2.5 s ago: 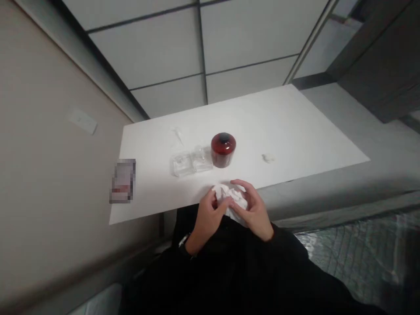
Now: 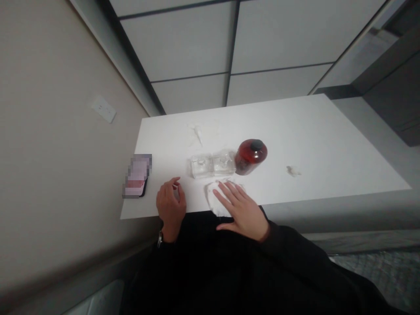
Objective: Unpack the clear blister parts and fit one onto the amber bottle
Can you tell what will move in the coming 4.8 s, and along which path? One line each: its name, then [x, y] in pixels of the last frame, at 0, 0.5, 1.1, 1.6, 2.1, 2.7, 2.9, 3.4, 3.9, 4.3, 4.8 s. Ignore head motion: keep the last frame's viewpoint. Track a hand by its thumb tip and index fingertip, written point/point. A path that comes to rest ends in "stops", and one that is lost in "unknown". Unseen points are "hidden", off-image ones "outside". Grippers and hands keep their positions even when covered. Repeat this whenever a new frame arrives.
white paper tissue: [219, 197] [200, 198] [239, 195] [226, 194] [203, 176] [205, 185] [229, 192] [274, 186] [259, 188] [237, 170] [230, 164]
clear two-compartment plastic container: [213, 164] [213, 164] [216, 161] [208, 154] [196, 150] [199, 155] [203, 157] [210, 161] [207, 165] stops
amber bottle with black cap: [251, 156] [251, 156] [251, 156] [251, 156] [251, 156] [251, 156] [251, 156] [251, 156] [250, 154] [256, 129] [246, 125]
left hand: [178, 185]/[179, 179] [179, 184]/[176, 176] [219, 175]/[216, 152] [214, 164]/[210, 147] [200, 160]/[192, 143] [204, 161]/[196, 148] [208, 164]/[202, 149] [214, 174]/[208, 132] [252, 165]/[269, 131] [260, 144]/[271, 90] [248, 141]/[256, 87]
right hand: [214, 230]/[213, 191] [196, 228]/[194, 191] [233, 219]/[239, 189] [223, 222]/[222, 187] [186, 204]/[202, 167] [194, 221]/[201, 180] [220, 224]/[227, 186] [258, 209]/[276, 177] [240, 215]/[264, 181] [228, 182]/[235, 161] [231, 170]/[229, 156]

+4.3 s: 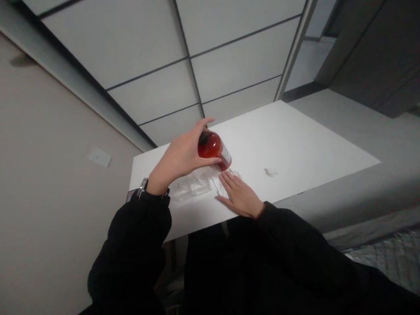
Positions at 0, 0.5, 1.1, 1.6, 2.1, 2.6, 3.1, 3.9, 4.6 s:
white paper tissue: [223, 184] [216, 179] [286, 172] [269, 168] [284, 165] [293, 163] stops
amber bottle with black cap: [214, 150] [206, 148] [219, 167] stops
left hand: [220, 160]/[214, 120] [212, 160]/[203, 121] [226, 173]/[215, 130] [189, 197]/[176, 176] [190, 195]/[178, 178] [182, 188]/[178, 173] [200, 180]/[199, 172] [189, 182]/[197, 159] [188, 175]/[188, 155]
right hand: [216, 197]/[219, 176] [217, 186]/[213, 172] [301, 182]/[285, 171] [267, 176]/[262, 171] [269, 166]/[265, 162] [227, 167]/[231, 147] [224, 188]/[220, 175] [212, 198]/[205, 182] [212, 198]/[206, 181]

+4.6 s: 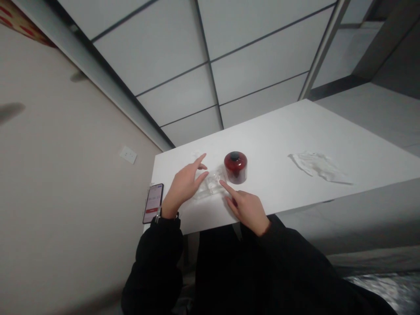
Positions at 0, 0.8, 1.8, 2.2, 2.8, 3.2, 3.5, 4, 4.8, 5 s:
white pump head with tube: [197, 157] [197, 157] [198, 157] [186, 147] [184, 175] [193, 182] [198, 185] hidden hidden hidden
left hand: [206, 174]/[206, 155] [223, 185]/[222, 158] [206, 148]/[199, 147] [192, 147]/[187, 141] [188, 177]/[184, 168] [198, 183]/[191, 173] [206, 192]/[193, 175] [209, 193]/[198, 179] stops
right hand: [227, 198]/[222, 182] [228, 198]/[222, 182] [228, 198]/[221, 183] [229, 198]/[222, 183] [229, 199]/[224, 183] [228, 199]/[224, 184] [227, 199]/[224, 185] [200, 183]/[187, 187] [192, 185]/[193, 186] [194, 185]/[193, 184]

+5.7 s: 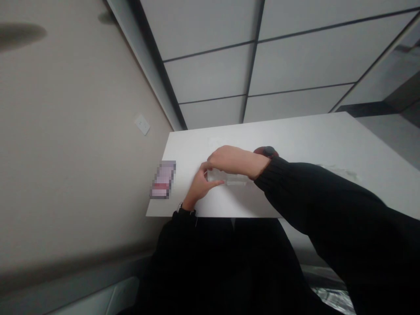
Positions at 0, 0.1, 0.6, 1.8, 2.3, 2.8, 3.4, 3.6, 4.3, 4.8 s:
right hand: [214, 168]/[210, 171] [215, 167]/[210, 171] [217, 170]/[210, 169] [215, 167]/[209, 165] [212, 171]/[216, 165] [215, 171]/[210, 165] [214, 170]/[213, 165] [215, 170]/[213, 164] [216, 167]/[212, 165] [215, 163]/[209, 151]

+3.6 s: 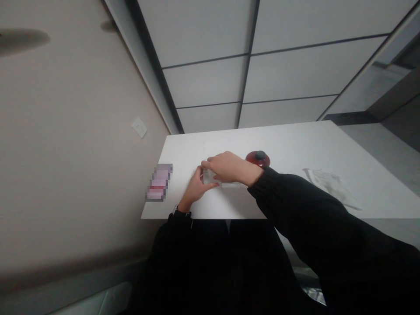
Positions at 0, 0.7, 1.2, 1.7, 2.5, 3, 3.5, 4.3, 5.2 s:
clear two-compartment plastic container: [219, 183] [214, 180] [221, 179] [221, 176] stops
right hand: [210, 174]/[208, 168] [211, 171]/[207, 169] [210, 167]/[205, 155] [250, 162]/[251, 154] [251, 165]/[253, 155] stops

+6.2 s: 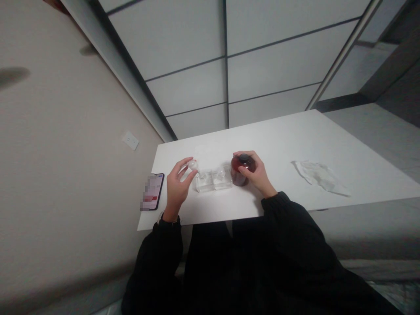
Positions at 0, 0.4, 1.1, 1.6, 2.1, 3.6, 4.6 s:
white pump head with tube: [193, 165] [192, 166] [191, 149] [201, 154] [201, 150] stops
left hand: [197, 170]/[192, 160] [197, 171]/[191, 160] [192, 148]/[190, 140] [205, 150]/[205, 144] [224, 178]/[225, 167] [225, 186]/[217, 150] [218, 166]/[222, 159]
right hand: [236, 167]/[237, 156] [237, 168]/[237, 156] [237, 167]/[237, 156] [236, 166]/[236, 156] [231, 176]/[240, 154] stops

